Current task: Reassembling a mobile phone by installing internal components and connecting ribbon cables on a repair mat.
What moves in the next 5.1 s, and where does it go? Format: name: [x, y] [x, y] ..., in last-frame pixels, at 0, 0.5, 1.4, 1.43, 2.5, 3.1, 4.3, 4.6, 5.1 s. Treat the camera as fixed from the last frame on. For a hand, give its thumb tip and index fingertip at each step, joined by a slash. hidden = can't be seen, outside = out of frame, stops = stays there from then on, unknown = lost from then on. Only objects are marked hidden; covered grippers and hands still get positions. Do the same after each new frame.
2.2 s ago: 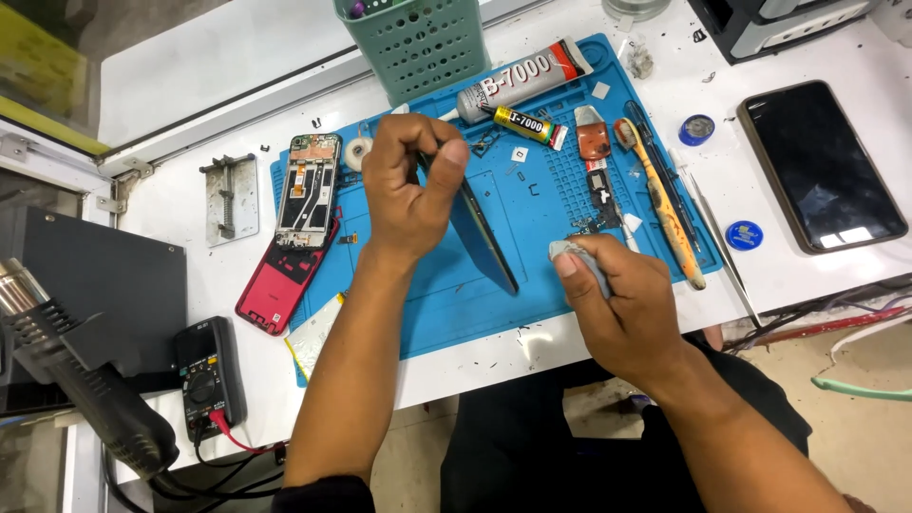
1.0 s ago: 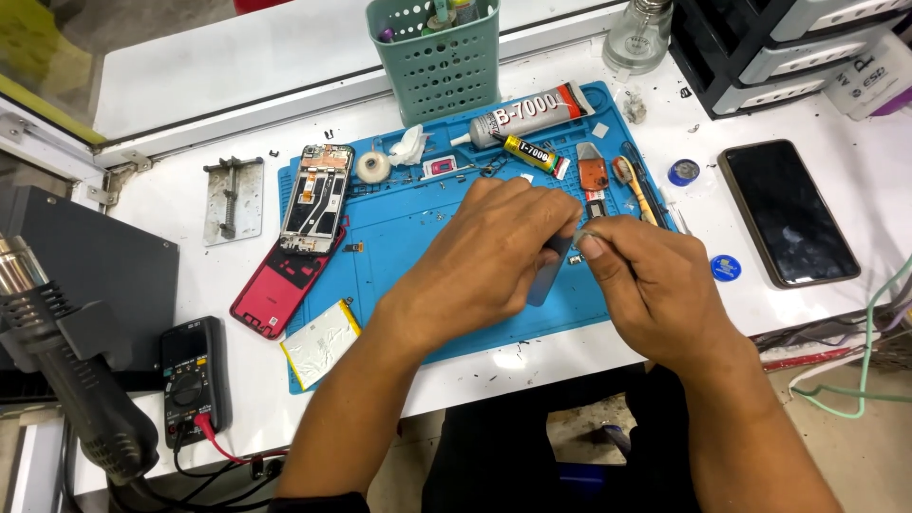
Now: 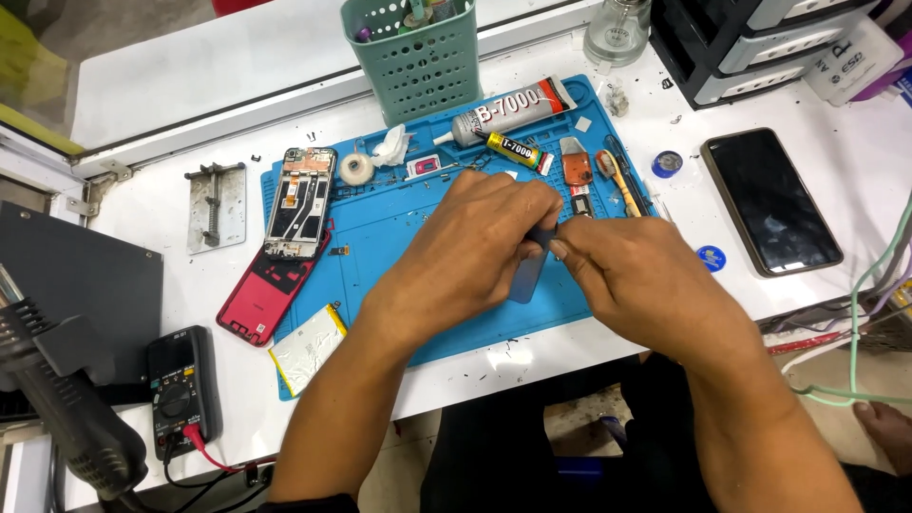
thin metal pry tool: [546, 238] [548, 241] hidden hidden hidden hidden [591, 249] [579, 249] [567, 241]
right hand: [563, 248]/[582, 269] [562, 253]/[573, 276] [555, 263]/[574, 287] [555, 264]/[575, 287] [556, 270]/[569, 292] [555, 273]/[572, 297] [585, 251]/[578, 258] [583, 248]/[571, 274] [571, 245]/[561, 253]

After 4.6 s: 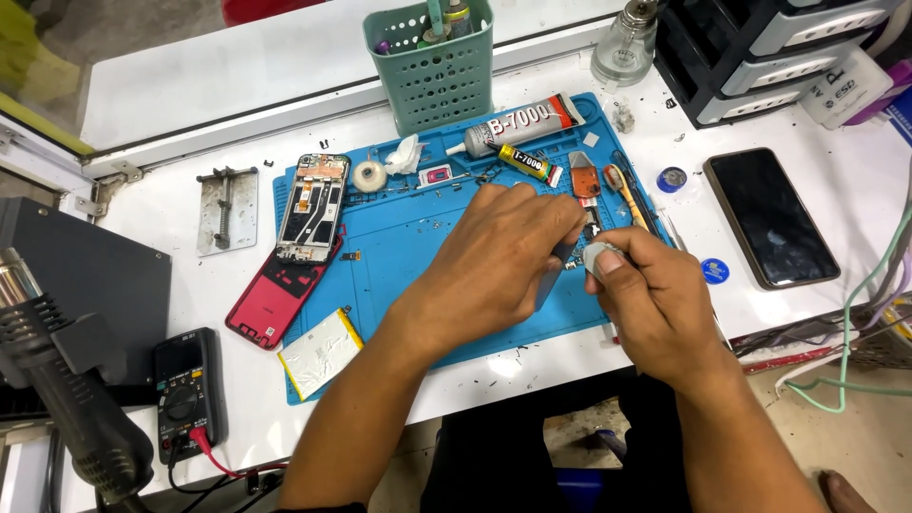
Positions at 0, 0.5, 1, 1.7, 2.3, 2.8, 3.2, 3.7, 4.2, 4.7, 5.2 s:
thin metal pry tool: [600, 258] [589, 249] [570, 255] hidden hidden hidden hidden hidden hidden hidden hidden
left hand: [546, 265]/[563, 251] [548, 262]/[564, 252] [539, 262]/[562, 253] [578, 271]/[565, 253] [579, 258]/[573, 249] [583, 254]/[569, 255] [586, 256]/[570, 254] [587, 254]/[572, 254] stops
right hand: [604, 257]/[591, 282] [594, 253]/[583, 261] [583, 259]/[598, 289] [575, 277]/[574, 288] [577, 285]/[582, 305] [573, 290]/[581, 306] [565, 289]/[573, 303] [574, 286]/[569, 311] [568, 287]/[560, 309] stops

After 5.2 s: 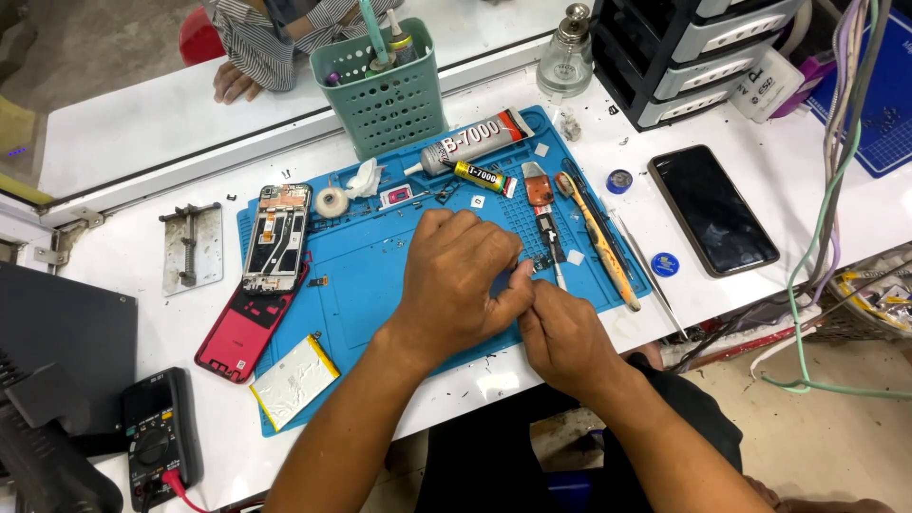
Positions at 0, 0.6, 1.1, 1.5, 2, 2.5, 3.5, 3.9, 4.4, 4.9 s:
right hand: [520, 300]/[521, 319] [524, 300]/[517, 316] [523, 300]/[517, 313] [524, 301]/[517, 316] [523, 301]/[515, 312] [524, 300]/[514, 311] [523, 301]/[515, 312] [523, 301]/[517, 312] [524, 300]/[516, 313] [525, 331]/[528, 279]

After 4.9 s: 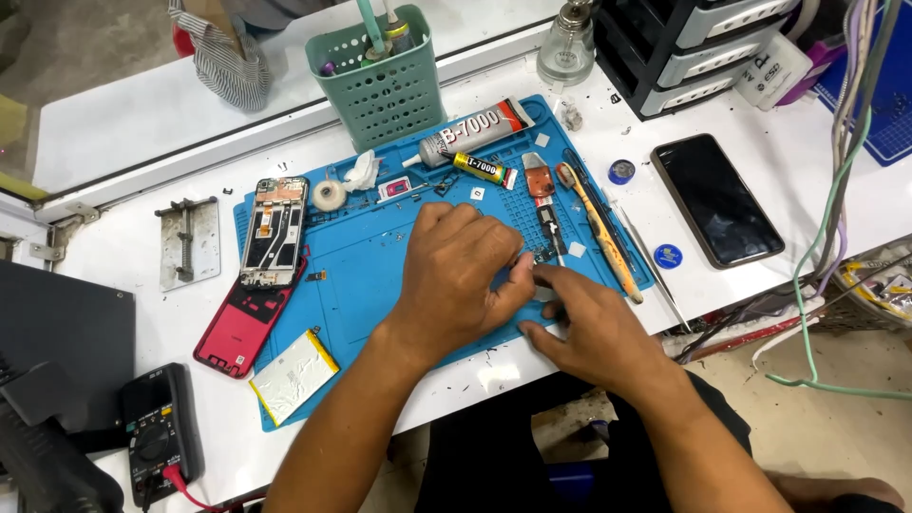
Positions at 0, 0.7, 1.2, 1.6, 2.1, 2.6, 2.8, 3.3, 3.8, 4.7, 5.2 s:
right hand: [525, 325]/[528, 272] [592, 300]/[571, 274] [580, 298]/[562, 277] [540, 329]/[531, 272] [528, 301]/[521, 282] [523, 292]/[513, 296] [522, 291]/[515, 303] [523, 288]/[512, 300] [524, 285]/[512, 301] [524, 282]/[520, 304] [517, 290]/[533, 318]

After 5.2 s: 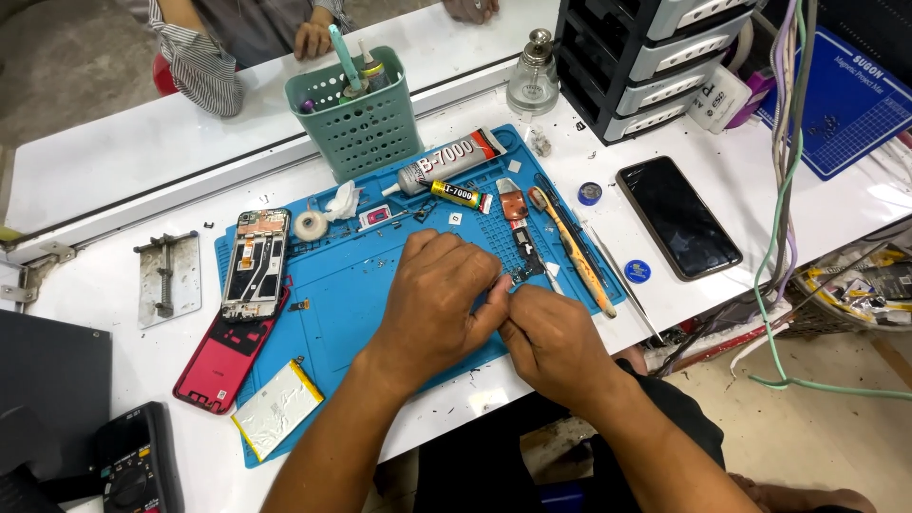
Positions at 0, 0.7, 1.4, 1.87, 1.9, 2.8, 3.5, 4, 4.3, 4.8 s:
dark phone display panel: [479, 302] [479, 301] hidden hidden hidden [479, 324] [478, 324] [476, 316] stops
left hand: [506, 275]/[493, 287] [510, 278]/[494, 285] [515, 284]/[488, 281] [516, 289]/[490, 282] [516, 289]/[490, 282] [514, 289]/[489, 281] [515, 292]/[487, 283] [498, 318]/[483, 291] stops
right hand: [494, 309]/[510, 335] [489, 305]/[505, 330] [495, 302]/[501, 323] stops

